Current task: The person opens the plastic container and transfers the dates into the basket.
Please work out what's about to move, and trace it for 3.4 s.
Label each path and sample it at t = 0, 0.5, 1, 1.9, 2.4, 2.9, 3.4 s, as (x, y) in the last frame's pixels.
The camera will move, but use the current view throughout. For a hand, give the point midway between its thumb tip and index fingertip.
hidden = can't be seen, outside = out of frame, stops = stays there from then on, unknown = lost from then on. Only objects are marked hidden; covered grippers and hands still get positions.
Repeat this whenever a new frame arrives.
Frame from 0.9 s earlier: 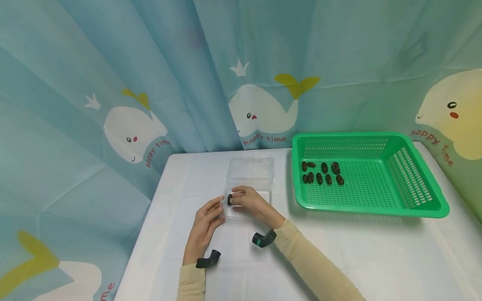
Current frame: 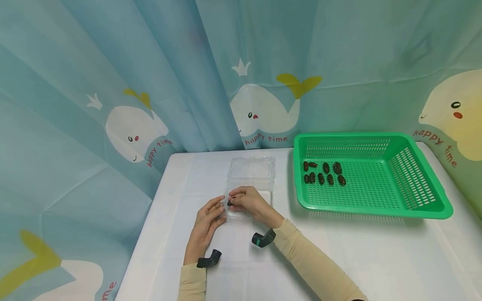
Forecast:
dark brown date: (230, 202) (234, 199) (247, 186) (309, 156) (333, 157) (344, 162) (347, 167)
right hand: (229, 199) (233, 196) (247, 185) (309, 154) (333, 154) (343, 159) (347, 165)

